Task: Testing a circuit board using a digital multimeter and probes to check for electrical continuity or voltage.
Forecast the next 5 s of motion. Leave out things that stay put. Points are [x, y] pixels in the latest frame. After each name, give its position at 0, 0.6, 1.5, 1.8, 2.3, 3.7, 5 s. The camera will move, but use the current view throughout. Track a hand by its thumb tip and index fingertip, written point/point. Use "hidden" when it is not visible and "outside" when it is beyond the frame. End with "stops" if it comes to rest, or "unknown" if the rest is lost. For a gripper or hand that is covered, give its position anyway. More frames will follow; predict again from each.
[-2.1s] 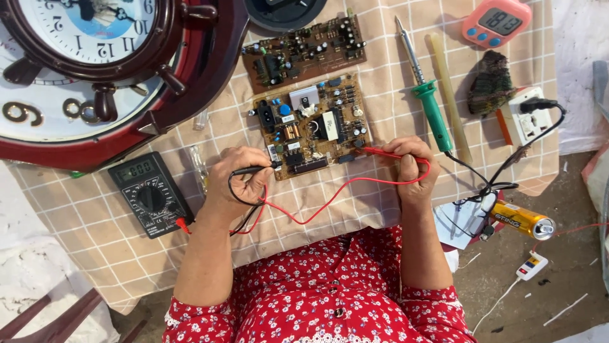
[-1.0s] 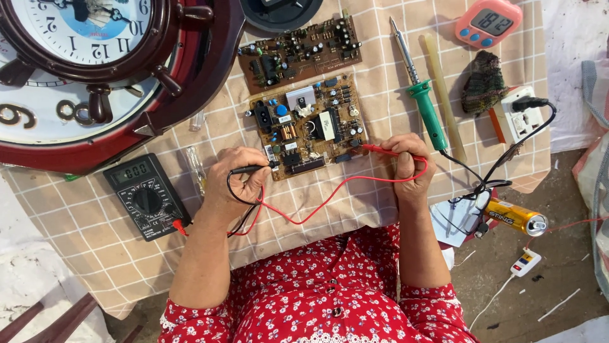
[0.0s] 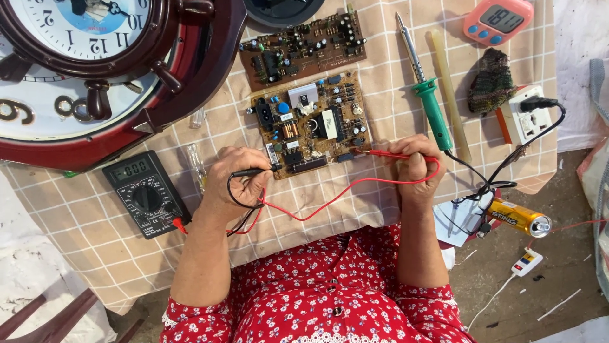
red multimeter probe: [392, 155] [386, 156] [383, 157] [383, 157] [387, 159] [383, 161] [367, 173]
right hand: [415, 155]/[403, 155] [405, 156]/[395, 156] [403, 156]/[392, 157] [402, 155]/[392, 156] [408, 155]/[397, 156] [403, 160]/[393, 161] [381, 190]/[370, 188]

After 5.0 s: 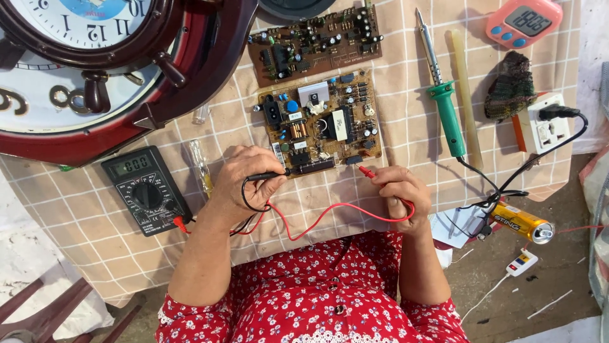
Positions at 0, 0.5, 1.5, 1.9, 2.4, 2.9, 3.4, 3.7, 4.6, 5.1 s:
black multimeter probe: [267, 175] [266, 176] [271, 182] [273, 185] [285, 193] [292, 203] [303, 203] [300, 204] [319, 194] [318, 193]
red multimeter probe: [379, 179] [380, 178] [381, 177] [382, 177] [384, 177] stops
left hand: [286, 176]/[285, 175] [285, 178]/[284, 177] [287, 183]/[287, 182] [289, 184]/[289, 185] [297, 199]/[294, 194] [302, 203]/[300, 203] [308, 210]/[309, 202] [306, 205]/[308, 202] [323, 196]/[327, 193] [323, 193]/[326, 193]
right hand: [393, 198]/[381, 194] [400, 192]/[385, 191] stops

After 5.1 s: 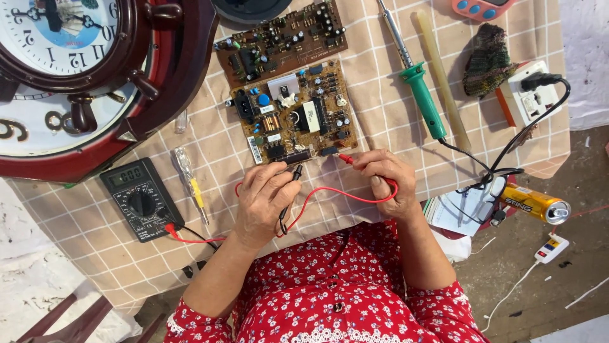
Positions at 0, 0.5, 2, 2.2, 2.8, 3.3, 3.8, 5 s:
black multimeter probe: [291, 187] [288, 187] [252, 179] [252, 180] [241, 181] [245, 175] [243, 173] [245, 170]
red multimeter probe: [361, 165] [360, 164] [368, 164] [368, 163] [389, 145] [381, 132] stops
left hand: [295, 186]/[299, 186] [294, 185]/[297, 184] [263, 175]/[264, 175] [261, 175]/[260, 174] [255, 173]/[254, 173] [258, 164]/[257, 164] stops
right hand: [372, 176]/[362, 176] [373, 176]/[363, 176] [386, 174]/[373, 173] [386, 173]/[374, 173] [412, 152]/[399, 153] [403, 133]/[389, 135] [401, 135]/[388, 137] [399, 135]/[386, 137]

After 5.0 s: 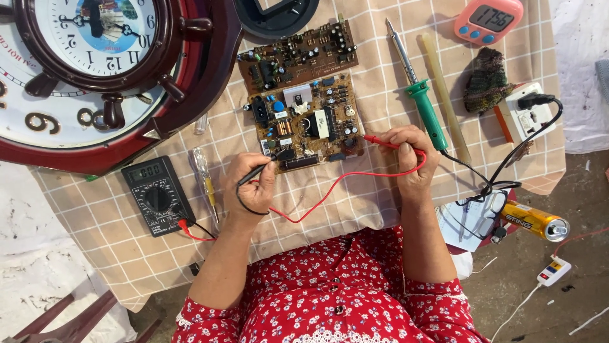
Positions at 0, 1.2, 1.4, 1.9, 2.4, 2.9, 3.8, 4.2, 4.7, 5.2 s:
black multimeter probe: [258, 170] [264, 167] [264, 168] [265, 168] [266, 168] [258, 169] [258, 161] [247, 160] [246, 151] [245, 149]
red multimeter probe: [386, 143] [376, 143] [371, 148] [367, 149] [372, 144] [369, 144] [370, 145] [371, 147] [394, 134] [382, 118]
left hand: [270, 161]/[268, 163] [276, 157]/[274, 158] [276, 157]/[274, 158] [277, 159]/[275, 159] [276, 160]/[275, 160] [271, 161]/[270, 161] [268, 153]/[267, 152] [262, 151]/[259, 151] [258, 143]/[256, 142] [258, 141]/[258, 142]
right hand: [402, 143]/[390, 145] [390, 149]/[379, 150] [380, 158]/[371, 160] [370, 165]/[361, 167] [382, 161]/[373, 162] [378, 163]/[369, 161] [383, 163]/[368, 157] [385, 163]/[369, 159] [421, 136]/[405, 136] [409, 107]/[391, 112]

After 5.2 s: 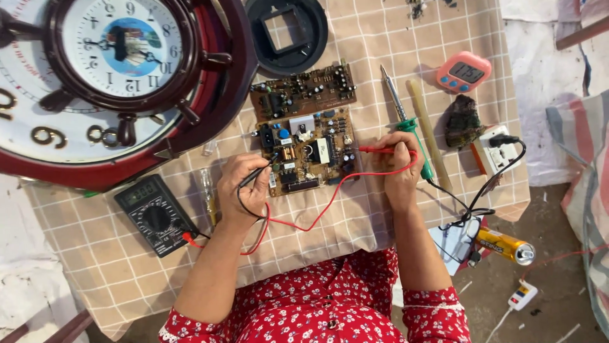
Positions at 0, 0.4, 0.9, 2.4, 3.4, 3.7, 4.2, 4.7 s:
black multimeter probe: [256, 171] [256, 170] [256, 172] [247, 169] [243, 169] [246, 171] [246, 175] [257, 152]
tan circuit board with silver heatsink: [307, 152] [307, 152] [308, 154] [309, 161] [311, 162] [311, 162] [311, 162] [316, 166]
left hand: [269, 165]/[268, 165] [267, 164]/[266, 164] [268, 166]/[266, 165] [259, 162]/[257, 164] [254, 160]/[252, 163] [257, 162]/[255, 164] [259, 164]/[256, 168] [274, 164]/[271, 139]
right hand: [403, 141]/[387, 145] [403, 143]/[389, 145] [397, 145]/[384, 150] [400, 142]/[389, 145] [395, 141]/[385, 144] [391, 140]/[381, 143] [395, 143]/[383, 145] [401, 146]/[389, 148]

